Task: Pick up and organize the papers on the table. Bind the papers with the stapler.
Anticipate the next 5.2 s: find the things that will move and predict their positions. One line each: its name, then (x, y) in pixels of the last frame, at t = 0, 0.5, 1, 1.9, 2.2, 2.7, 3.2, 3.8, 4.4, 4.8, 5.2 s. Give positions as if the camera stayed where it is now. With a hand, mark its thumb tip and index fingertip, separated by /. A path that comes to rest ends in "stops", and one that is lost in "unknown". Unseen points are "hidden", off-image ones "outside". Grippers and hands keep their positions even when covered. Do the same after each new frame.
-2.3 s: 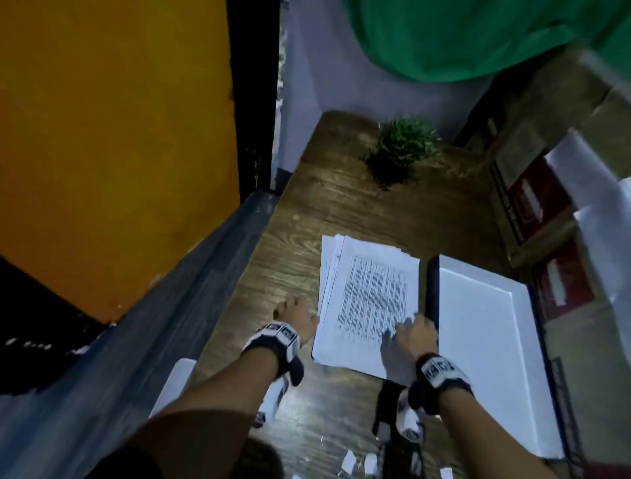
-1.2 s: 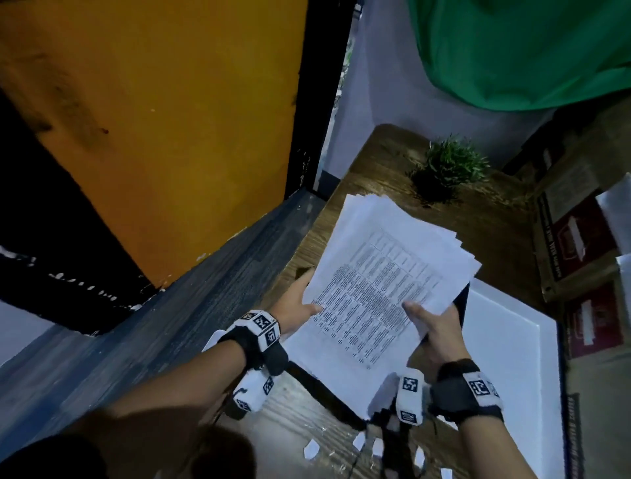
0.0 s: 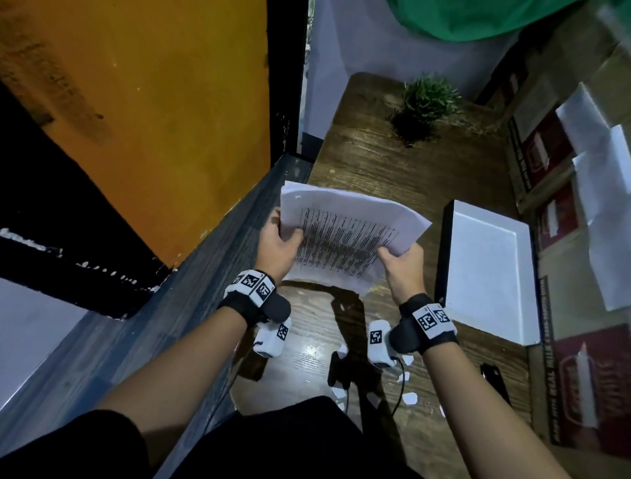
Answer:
stack of printed papers: (345, 237) (342, 249) (356, 243) (368, 258) (362, 256) (349, 254) (343, 258) (347, 264) (352, 245) (362, 239) (359, 237)
black stapler: (495, 382) (495, 382) (495, 382) (511, 356) (498, 258) (441, 203) (439, 205) (455, 220) (435, 202) (425, 200) (470, 181)
left hand: (299, 231)/(299, 213) (303, 250)/(297, 247) (328, 235)/(328, 218) (349, 246)/(352, 223) (343, 245)/(350, 224) (337, 244)/(342, 221) (334, 242)/(343, 220) (336, 242)/(346, 224) (338, 234)/(342, 211) (353, 211)/(362, 194) (351, 197)/(357, 182)
right hand: (379, 251)/(379, 242) (365, 279)/(364, 267) (387, 284)/(385, 275) (489, 353)/(506, 359) (462, 229)/(476, 227) (417, 166)/(427, 171) (421, 169)/(424, 174) (412, 186)/(425, 187) (396, 202)/(407, 191) (392, 198)/(400, 188) (427, 144)/(443, 145)

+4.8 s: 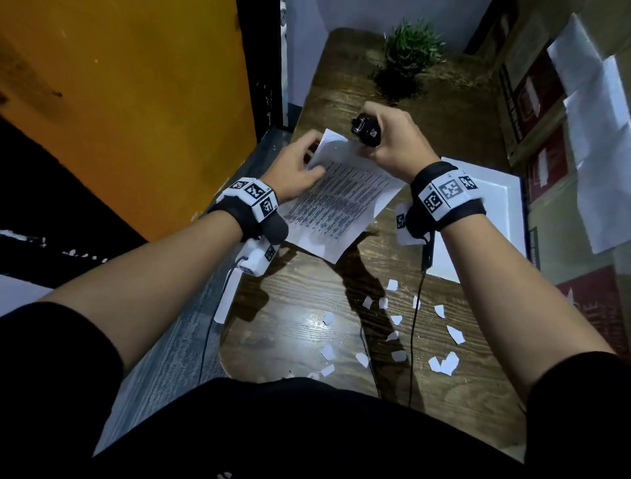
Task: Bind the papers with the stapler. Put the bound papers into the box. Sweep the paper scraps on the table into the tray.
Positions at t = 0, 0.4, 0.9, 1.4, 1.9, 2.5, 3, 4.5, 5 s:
stack of printed papers: (335, 198) (332, 197) (336, 189) (332, 199) (314, 215) (339, 206) (395, 172) (467, 222) (467, 222)
black stapler: (366, 128) (412, 101) (383, 119) (397, 118) (456, 232) (504, 337) hidden hidden hidden
left hand: (321, 168)/(331, 150) (319, 153)/(326, 137) (320, 153)/(325, 147) (322, 166)/(338, 153) (312, 167)/(316, 153) (331, 164)/(339, 155) (377, 127)/(380, 105) unknown
right hand: (361, 150)/(367, 137) (390, 83)/(408, 82) (371, 91)/(384, 96) (392, 91)/(388, 101) (436, 227)/(451, 216) (498, 348)/(515, 339) (406, 230)/(424, 196) unknown

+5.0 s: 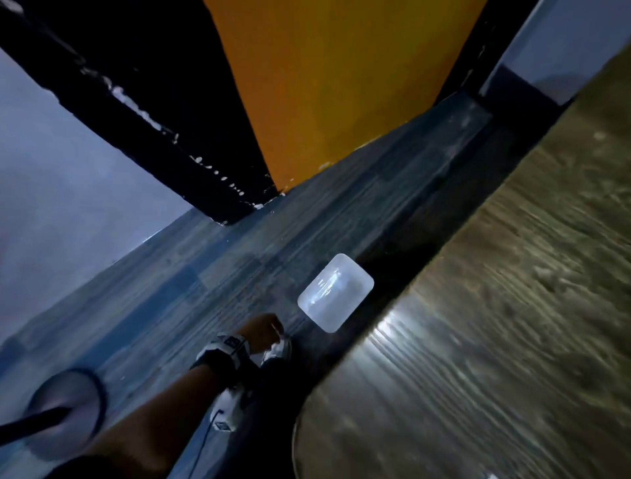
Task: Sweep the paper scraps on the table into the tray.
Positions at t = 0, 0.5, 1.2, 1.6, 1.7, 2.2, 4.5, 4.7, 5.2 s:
white plastic tray: (335, 292) hidden hidden hidden (313, 318) (319, 325) (309, 341) (311, 342) (313, 338)

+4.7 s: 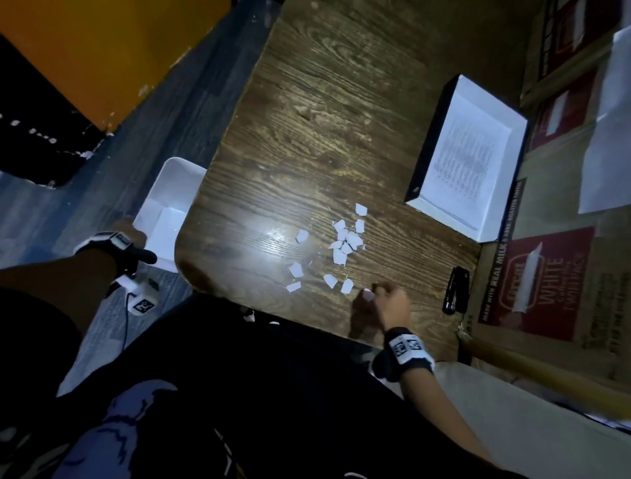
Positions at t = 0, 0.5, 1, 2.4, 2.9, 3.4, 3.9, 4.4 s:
white paper scraps: (341, 251) (334, 247) (338, 234) (315, 233) (301, 228) (303, 225) (302, 232) (286, 227)
left hand: (150, 249)/(134, 236) (159, 240)/(130, 224) (129, 232)/(127, 223) (133, 229)/(132, 232) (137, 231)/(135, 222) (140, 231)/(140, 220) (141, 233)/(139, 228) (143, 231)/(140, 228)
right hand: (377, 292)/(372, 294) (334, 264)/(323, 268) (315, 234)/(293, 254) (357, 220)/(380, 211) (305, 221)/(320, 204) (298, 237)/(320, 228) (320, 261)/(325, 259) (347, 239)/(338, 258)

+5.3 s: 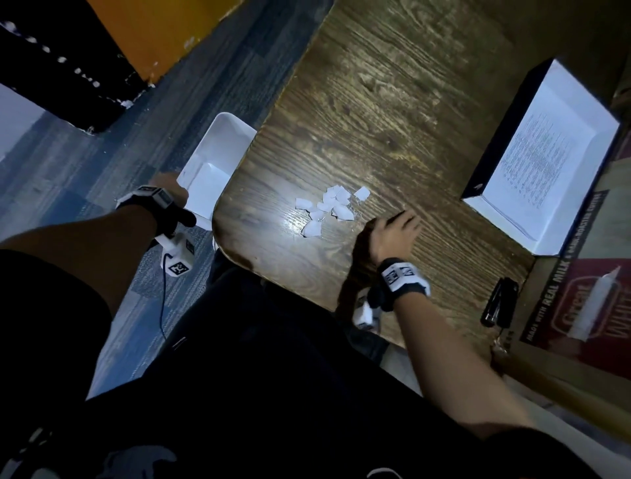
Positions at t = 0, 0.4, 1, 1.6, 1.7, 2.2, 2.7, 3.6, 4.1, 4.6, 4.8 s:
white paper scraps: (330, 206) (324, 195) (287, 197) (288, 201) (283, 195) (284, 187) (281, 187) (266, 184) (256, 174) (250, 167) (231, 165)
left hand: (179, 191)/(175, 188) (179, 187)/(177, 183) (168, 180)/(173, 164) (161, 190)/(159, 177) (164, 189)/(165, 178) (163, 186)/(163, 175) (164, 191)/(160, 183) (166, 190)/(169, 179) (170, 182)/(176, 174) (163, 199)/(161, 189) (158, 198)/(157, 184)
right hand: (385, 218)/(406, 215) (305, 211)/(330, 199) (296, 200)/(306, 186) (301, 183)/(301, 228) (293, 175)/(293, 217) (367, 212)/(387, 203) (286, 199)/(307, 184) (271, 200)/(284, 230) (301, 163)/(296, 155) (250, 181)/(284, 173) (223, 182)/(253, 167)

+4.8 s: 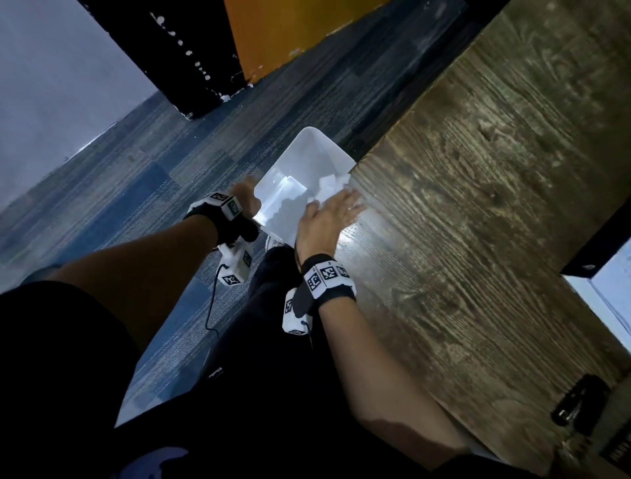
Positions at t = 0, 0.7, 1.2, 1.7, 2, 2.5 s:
white paper scraps: (332, 188) (298, 204) (295, 196) (288, 201) (290, 204) (285, 199)
left hand: (249, 200)/(249, 186) (252, 188)/(257, 174) (242, 182)/(256, 166) (241, 190)/(252, 170) (244, 192)/(254, 176) (245, 189)/(254, 169)
right hand: (319, 202)/(348, 192) (393, 201)/(411, 187) (297, 203)/(328, 185) (334, 197)/(327, 235) (300, 179)/(313, 221) (338, 184)/(343, 218)

